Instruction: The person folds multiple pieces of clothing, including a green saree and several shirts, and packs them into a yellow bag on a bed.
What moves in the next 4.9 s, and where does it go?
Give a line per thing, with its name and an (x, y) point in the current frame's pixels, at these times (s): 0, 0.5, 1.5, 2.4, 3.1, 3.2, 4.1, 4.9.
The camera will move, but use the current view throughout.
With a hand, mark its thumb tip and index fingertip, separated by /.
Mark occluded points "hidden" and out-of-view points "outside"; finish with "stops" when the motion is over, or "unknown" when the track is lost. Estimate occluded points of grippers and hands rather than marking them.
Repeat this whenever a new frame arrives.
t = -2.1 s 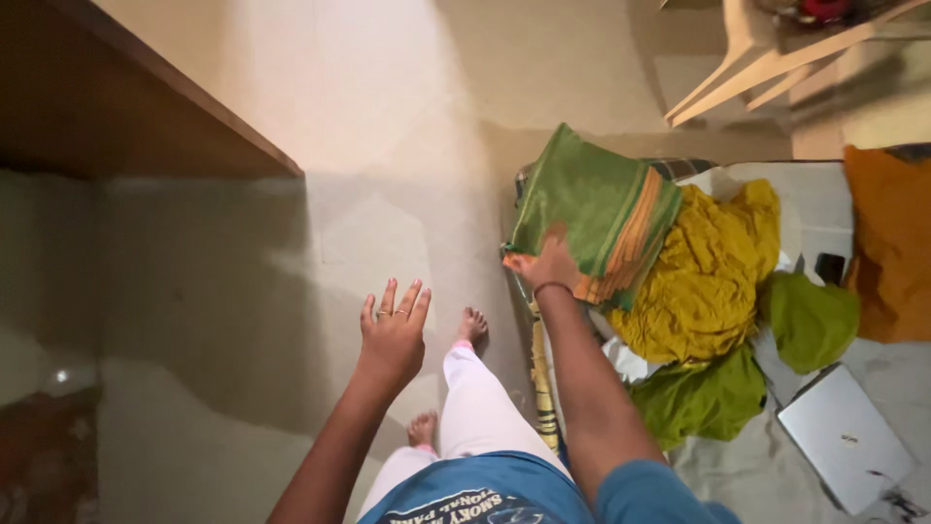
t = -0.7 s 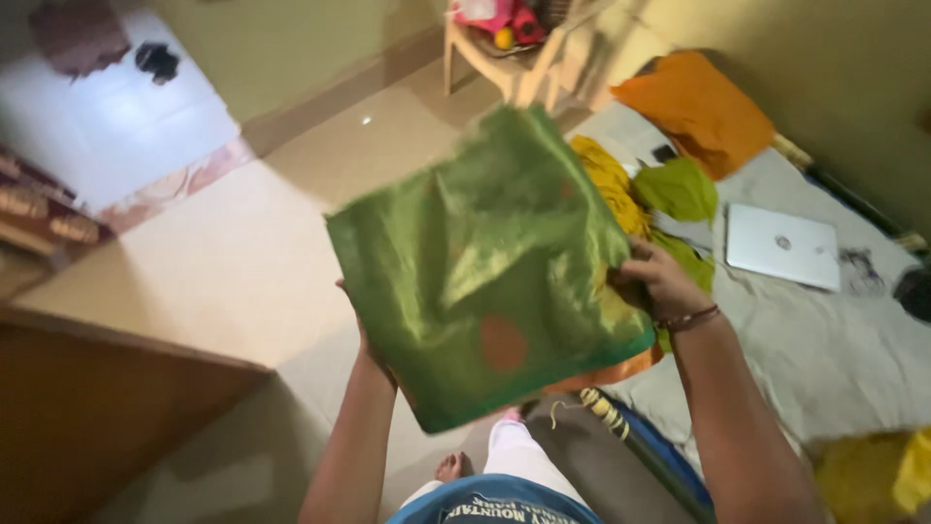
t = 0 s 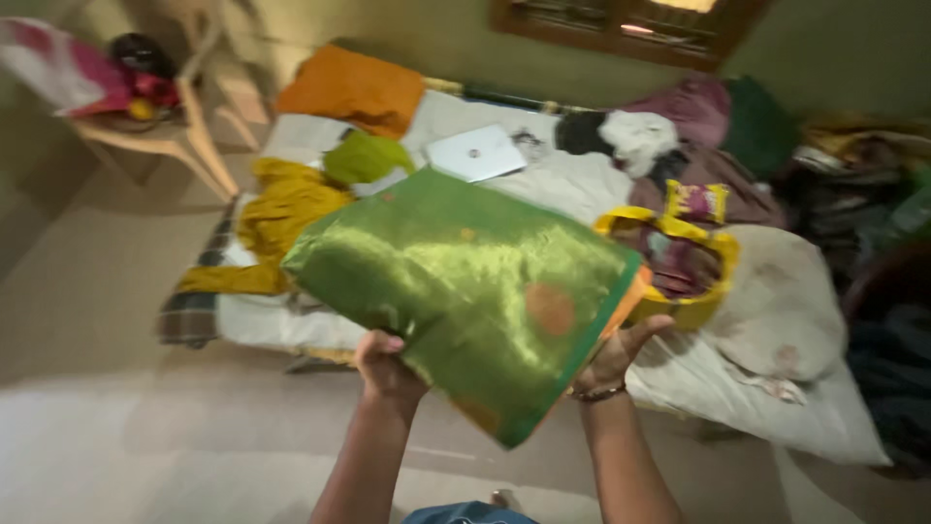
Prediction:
green silk saree with orange border: (473, 291) (676, 338) (600, 274) (670, 207) (687, 206) (684, 206) (671, 198) (683, 247)
left hand: (391, 342)/(416, 295) (569, 291)/(641, 293) (542, 246)/(541, 239) (585, 168)/(590, 154) (596, 128)/(604, 113) (603, 118)/(612, 101) (605, 176)/(617, 150) (653, 199)/(656, 220)
right hand: (636, 306)/(605, 261) (726, 331)/(706, 311) (674, 276)/(683, 259) (768, 219)/(757, 214) (808, 208)/(805, 201) (753, 228)/(748, 221) (724, 206)/(700, 194) (735, 243)/(704, 236)

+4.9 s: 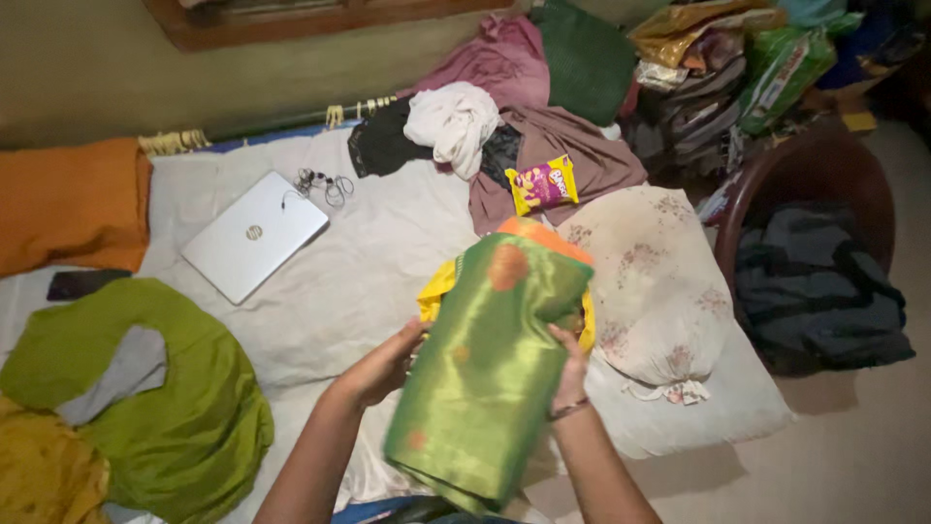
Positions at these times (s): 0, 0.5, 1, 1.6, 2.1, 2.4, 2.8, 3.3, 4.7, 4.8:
green silk saree with orange border: (487, 364) (494, 347) (614, 241) (500, 312) (515, 309) (513, 309) (508, 321) (511, 328) (506, 286) (507, 288)
yellow bag with grey handles: (439, 294) (439, 294) (481, 314) (495, 302) (499, 302) (495, 304) (503, 310) (508, 309) (508, 299) (507, 298)
left hand: (418, 328)/(448, 325) (456, 316)/(460, 322) (445, 313)/(433, 305) (409, 325)/(415, 298) (421, 349)/(422, 330) (449, 366)/(450, 356) (449, 393)/(452, 394) (452, 390)/(455, 389) (428, 277)/(429, 275) (429, 274)/(427, 278)
right hand: (553, 328)/(517, 317) (540, 328)/(519, 311) (622, 271)/(624, 247) (494, 332)/(476, 312) (503, 319)/(489, 298) (500, 312)/(486, 297) (497, 356)/(479, 328) (584, 375)/(582, 367) (506, 263)/(498, 209) (502, 262)/(494, 221)

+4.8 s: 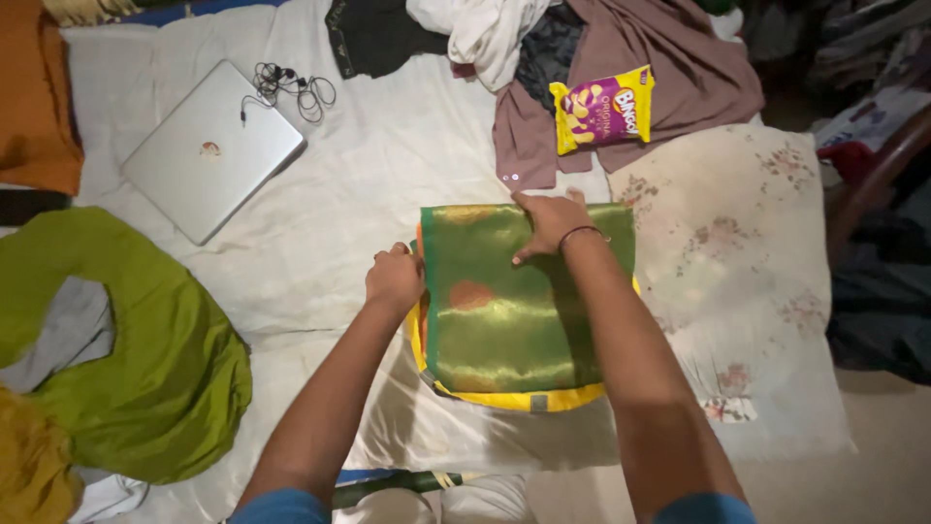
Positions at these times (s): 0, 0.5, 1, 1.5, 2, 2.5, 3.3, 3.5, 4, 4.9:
green silk saree with orange border: (524, 298) (523, 314) (525, 321) (524, 316) (529, 310) (545, 290) (539, 284) (529, 283) (521, 289) (497, 308)
yellow bag with grey handles: (519, 323) (532, 308) (532, 307) (531, 315) (534, 314) (529, 310) (537, 296) (533, 289) (520, 298) (510, 305)
left hand: (421, 268)/(419, 267) (426, 250)/(436, 240) (446, 255)/(466, 214) (458, 259)/(473, 220) (441, 253)/(460, 222) (596, 296)/(620, 252) (600, 305)/(622, 250) (600, 281)/(600, 232) (477, 346)/(476, 328) (397, 246)/(385, 241)
right hand: (520, 265)/(516, 194) (527, 305)/(514, 283) (508, 297)/(503, 271) (506, 271)/(517, 229) (542, 257)/(556, 243) (636, 310)/(655, 281) (679, 264)/(675, 233) (669, 270)/(664, 244) (549, 357)/(530, 339) (430, 327)/(417, 252)

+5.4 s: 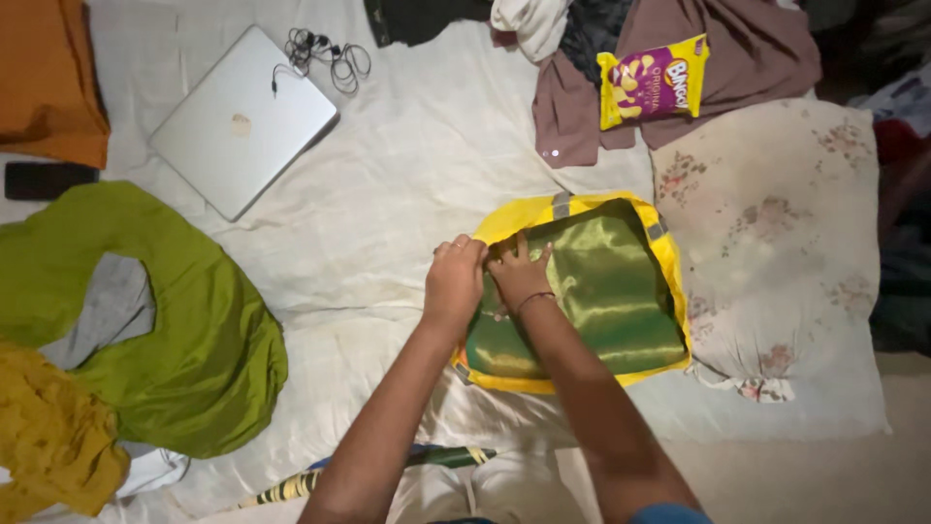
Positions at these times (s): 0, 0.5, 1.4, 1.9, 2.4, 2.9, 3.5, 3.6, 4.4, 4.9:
green silk saree with orange border: (577, 294) (606, 303) (607, 304) (591, 287) (580, 287) (558, 282) (573, 309) stops
yellow bag with grey handles: (573, 291) (591, 299) (603, 304) (584, 282) (581, 287) (563, 271) stops
left hand: (481, 254)/(484, 252) (606, 398)/(617, 388) (647, 369)/(672, 359) (489, 346)/(488, 362) (482, 367)/(483, 376) (388, 450)/(382, 438) outside outside outside outside
right hand: (503, 318)/(491, 259) (633, 398)/(643, 383) (730, 395)/(723, 390) (497, 357)/(507, 288) (508, 349)/(510, 282) (561, 335)/(569, 249) (488, 412)/(484, 389) (449, 440)/(441, 420) outside (185, 441)/(151, 414)

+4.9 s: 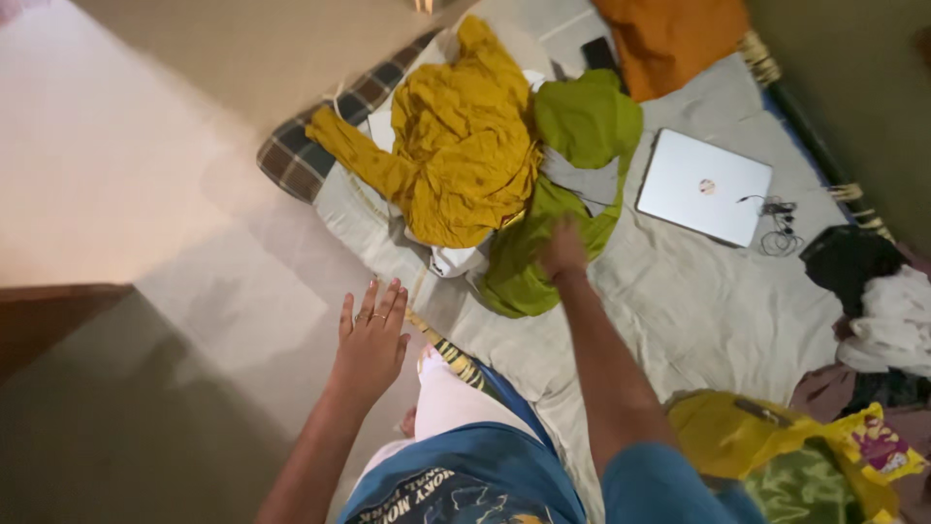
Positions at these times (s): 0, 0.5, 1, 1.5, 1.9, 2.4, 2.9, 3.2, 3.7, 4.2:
lime green dress with red bodice: (567, 189) (567, 189) (585, 181) (617, 198) (590, 255) (539, 257) (706, 366) outside (863, 392) (680, 337)
grey garment: (582, 179) (589, 214) (464, 162) stops
left hand: (405, 339)/(402, 292) (409, 316)/(403, 274) (409, 313)/(405, 272) (412, 316)/(414, 278) (465, 260)/(485, 251) (497, 240)/(528, 255) (714, 386)/(733, 387) outside (673, 193)/(679, 216) (563, 218)/(556, 217)
right hand: (535, 243)/(555, 212) (529, 178)/(545, 154) (542, 219)/(609, 203) (659, 191)/(655, 190) (712, 280)/(693, 266) (635, 394)/(670, 391) (738, 495)/(742, 458) outside (788, 387)/(853, 355) (611, 364)/(615, 356)

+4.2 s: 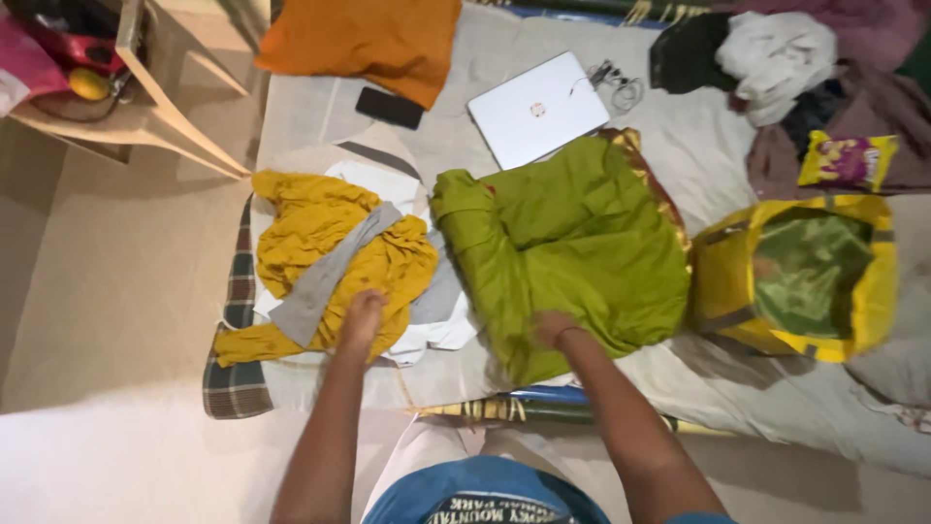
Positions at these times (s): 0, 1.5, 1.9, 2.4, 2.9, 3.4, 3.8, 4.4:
lime green dress with red bodice: (564, 255) (503, 236) (501, 262) (465, 273) (468, 270) (452, 274) (458, 298) (488, 238)
left hand: (382, 290)/(382, 289) (338, 302)/(299, 281) (431, 302)/(392, 268) (229, 302)/(242, 290) (221, 331)/(239, 319) (301, 341)/(299, 335) (242, 330)/(269, 317) (113, 48)/outside
right hand: (529, 334)/(529, 322) (456, 269)/(464, 270) (386, 274)/(387, 266) (443, 303)/(446, 291) (454, 235)/(445, 242) (243, 291)/(225, 291) (253, 371)/(253, 338) (550, 266)/(562, 252)

